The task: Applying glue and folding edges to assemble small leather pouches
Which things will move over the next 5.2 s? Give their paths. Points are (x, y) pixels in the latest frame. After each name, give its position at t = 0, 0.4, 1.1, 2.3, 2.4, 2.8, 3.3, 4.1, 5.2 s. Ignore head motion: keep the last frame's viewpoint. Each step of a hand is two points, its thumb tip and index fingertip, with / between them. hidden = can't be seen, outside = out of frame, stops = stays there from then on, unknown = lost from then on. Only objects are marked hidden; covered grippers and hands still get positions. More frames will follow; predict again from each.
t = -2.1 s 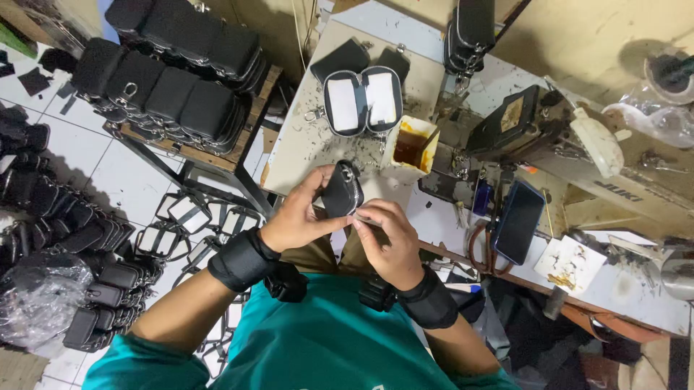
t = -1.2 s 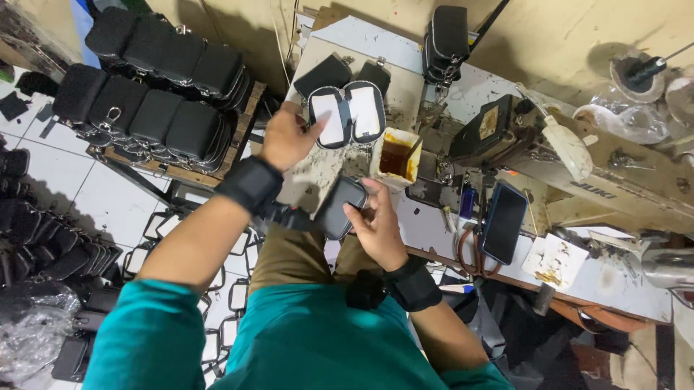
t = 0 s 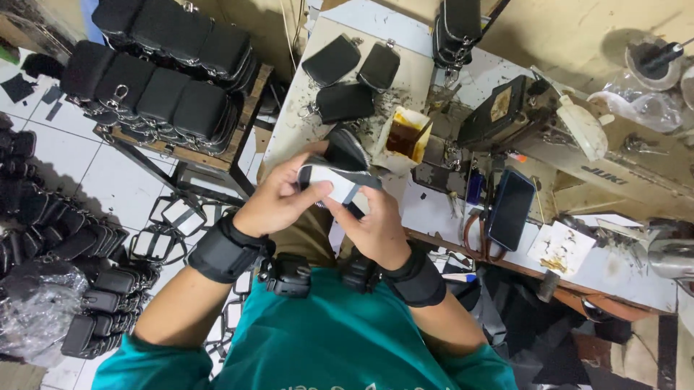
inside-out pouch with white panels: (339, 173) (343, 181) (367, 186) (395, 183) (389, 183) (384, 194) (376, 194) (387, 187) (359, 178)
blue smartphone: (511, 208) (511, 208) (511, 208) (511, 208) (511, 208) (511, 208) (511, 208) (511, 208) (529, 200)
left hand: (331, 182)/(336, 177) (337, 178)/(340, 171) (352, 190)/(353, 183) (356, 200)/(354, 195) (348, 200)/(350, 202) (333, 169)/(345, 171) (358, 168)/(359, 166) (382, 192)/(376, 163) (347, 177)/(349, 154)
right hand: (321, 199)/(343, 191) (343, 221)/(361, 194) (417, 215)/(427, 196) (388, 194)/(397, 181) (385, 191)/(394, 177) (388, 205)/(395, 189) (376, 205)/(383, 188) (386, 208)/(397, 194) (506, 225)/(534, 224)

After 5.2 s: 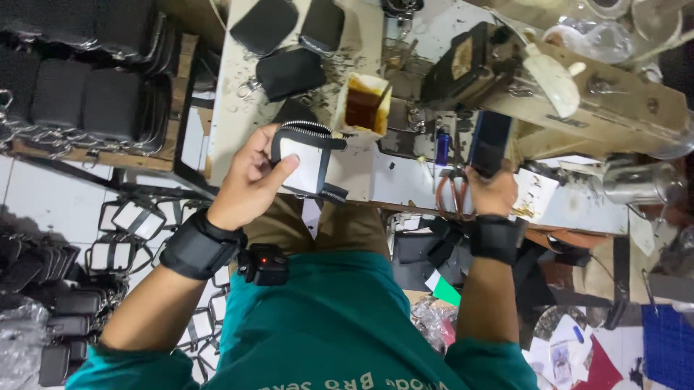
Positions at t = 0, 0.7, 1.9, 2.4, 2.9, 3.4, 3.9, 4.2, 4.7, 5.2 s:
inside-out pouch with white panels: (304, 160) (307, 153) (291, 154) (291, 156) (298, 172) (311, 204) (321, 207) (327, 210) (354, 218) (303, 174)
small white glue brush: hidden hidden (435, 146) (374, 111) (373, 129) (363, 152) (379, 148) (382, 150) (410, 136) (371, 114)
left hand: (295, 158)/(293, 131) (329, 185)/(293, 111) (320, 178)/(288, 116) (318, 184)/(291, 122) (319, 207)/(306, 136) (313, 233)/(338, 155) (321, 238)/(349, 160) (323, 237)/(353, 161) (349, 245)/(383, 179) (306, 192)/(305, 128)
right hand: (471, 171)/(498, 165) (322, 183)/(324, 163) (438, 149)/(436, 139) (380, 115)/(382, 106) (387, 130)/(385, 118) (376, 151)/(373, 141) (392, 146)/(391, 132) (395, 146)/(391, 134) (424, 136)/(421, 125) (382, 109)/(381, 96)

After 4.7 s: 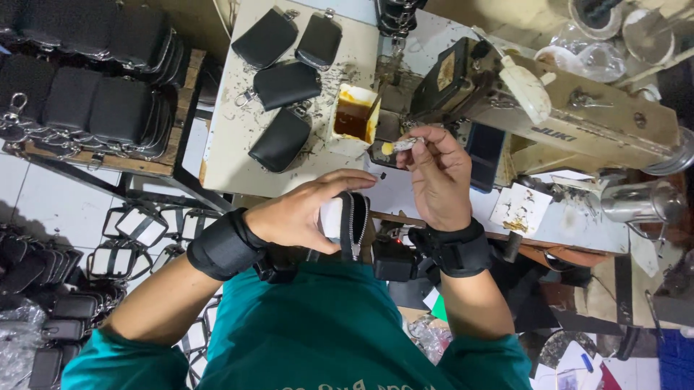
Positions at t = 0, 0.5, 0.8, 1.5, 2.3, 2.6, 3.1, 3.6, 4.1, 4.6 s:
inside-out pouch with white panels: (345, 221) (298, 177) (277, 168) (282, 158) (312, 170) stops
small white glue brush: (402, 144) (366, 123) (346, 120) (359, 126) (344, 195) (340, 198) (334, 203) (329, 211) (324, 203) (324, 201)
left hand: (340, 247)/(374, 184) (301, 194)/(302, 134) (288, 184)/(293, 128) (306, 180)/(288, 125) (335, 198)/(315, 153) (332, 192)/(313, 154) (331, 190)/(311, 148) stops
right hand: (416, 145)/(413, 134) (376, 118)/(376, 106) (352, 114)/(347, 106) (363, 118)/(356, 111) (355, 195)/(349, 190) (343, 195)/(335, 190) (344, 202)/(339, 198) (344, 208)/(330, 203) (339, 203)/(329, 197) (348, 200)/(331, 196)

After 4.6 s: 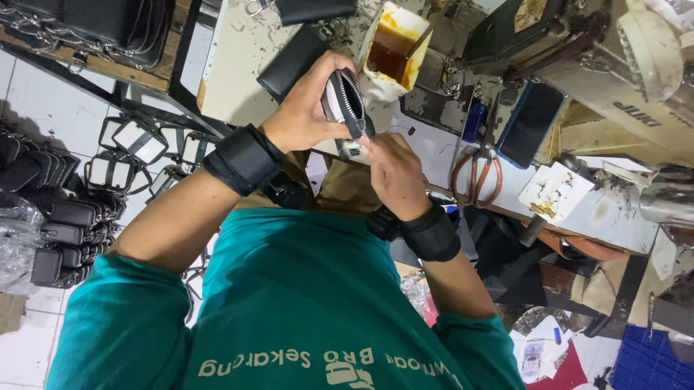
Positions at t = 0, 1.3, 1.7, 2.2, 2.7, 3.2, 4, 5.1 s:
small white glue brush: (352, 146) (397, 115) (420, 84) (395, 83) (388, 84) (387, 85) (392, 101) (400, 95)
left hand: (369, 139)/(354, 78) (366, 133)/(356, 72) (369, 131)/(349, 72) (357, 131)/(341, 72) (363, 125)/(346, 69) (363, 123)/(351, 121) (360, 119)/(352, 112) (365, 118)/(371, 108)
right hand: (381, 150)/(361, 142) (388, 134)/(389, 121) (383, 133)/(425, 97) (373, 129)/(406, 94) (373, 127)/(402, 94) (374, 123)/(401, 90) (371, 126)/(378, 107) (381, 114)/(376, 103)

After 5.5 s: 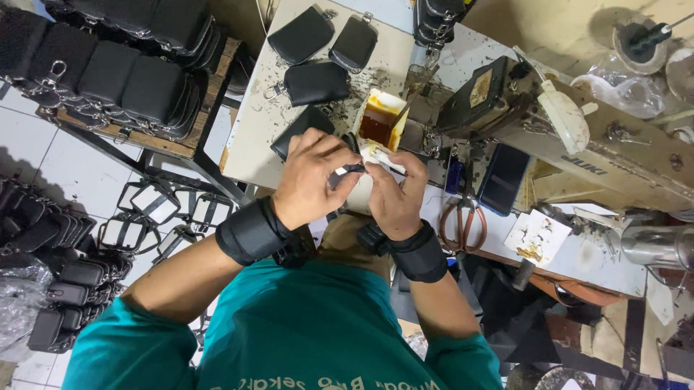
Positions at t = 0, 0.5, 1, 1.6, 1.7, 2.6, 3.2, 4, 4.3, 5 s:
inside-out pouch with white panels: (348, 166) (361, 178) (335, 158) (275, 140) (272, 141) (288, 143) (311, 161) (316, 171) stops
small white glue brush: (385, 160) (409, 149) (416, 146) (388, 120) (380, 120) (407, 139) (298, 194) (307, 197) (299, 213) (311, 204)
left hand: (359, 174)/(360, 163) (353, 188)/(358, 152) (330, 170)/(321, 160) (264, 125)/(267, 130) (254, 120)/(265, 127) (267, 115)/(290, 126) (302, 127)/(316, 146) (311, 138)/(326, 157) stops
right hand: (374, 172)/(367, 164) (396, 157)/(386, 159) (409, 157)/(407, 150) (391, 118)/(393, 111) (379, 121)/(383, 113) (420, 132)/(412, 118) (318, 190)/(295, 197) (320, 201)/(302, 204) (314, 223)/(297, 223) (333, 213)/(319, 217)

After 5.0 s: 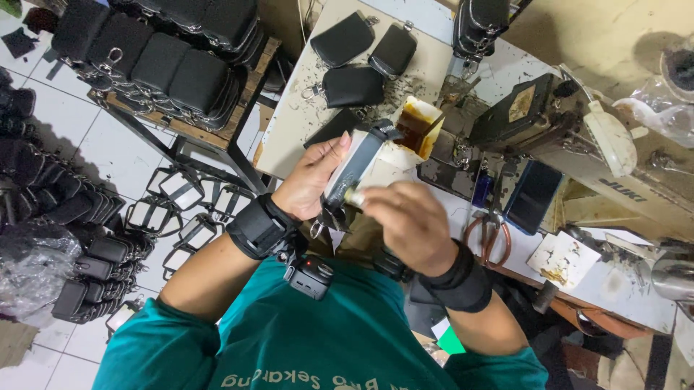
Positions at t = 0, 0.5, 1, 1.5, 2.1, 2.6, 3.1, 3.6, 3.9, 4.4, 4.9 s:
inside-out pouch with white panels: (355, 168) (366, 172) (366, 173) (368, 180) (371, 158) (329, 164) (328, 158) (351, 163) (356, 177) (349, 174) (350, 176)
small white glue brush: (356, 197) (358, 190) (353, 209) (478, 161) (451, 132) (431, 132) (417, 132) (442, 160) (403, 192) (382, 190) (362, 189)
left hand: (354, 136)/(370, 152) (365, 143)/(375, 160) (368, 146)/(378, 163) (371, 149)/(382, 139) (327, 224)/(354, 129) (323, 181)/(329, 133) (324, 168)/(325, 125) (332, 167)/(330, 146) (340, 178)/(341, 163) (331, 177)/(328, 165) (331, 176)/(327, 168)
right hand: (377, 208)/(362, 211) (383, 201)/(362, 194) (378, 212)/(357, 218) (499, 171)/(498, 163) (467, 146)/(456, 139) (436, 127)/(443, 122) (414, 128)/(419, 123) (453, 153)/(453, 140) (399, 193)/(400, 187) (373, 177)/(373, 185) (362, 186)/(362, 187)

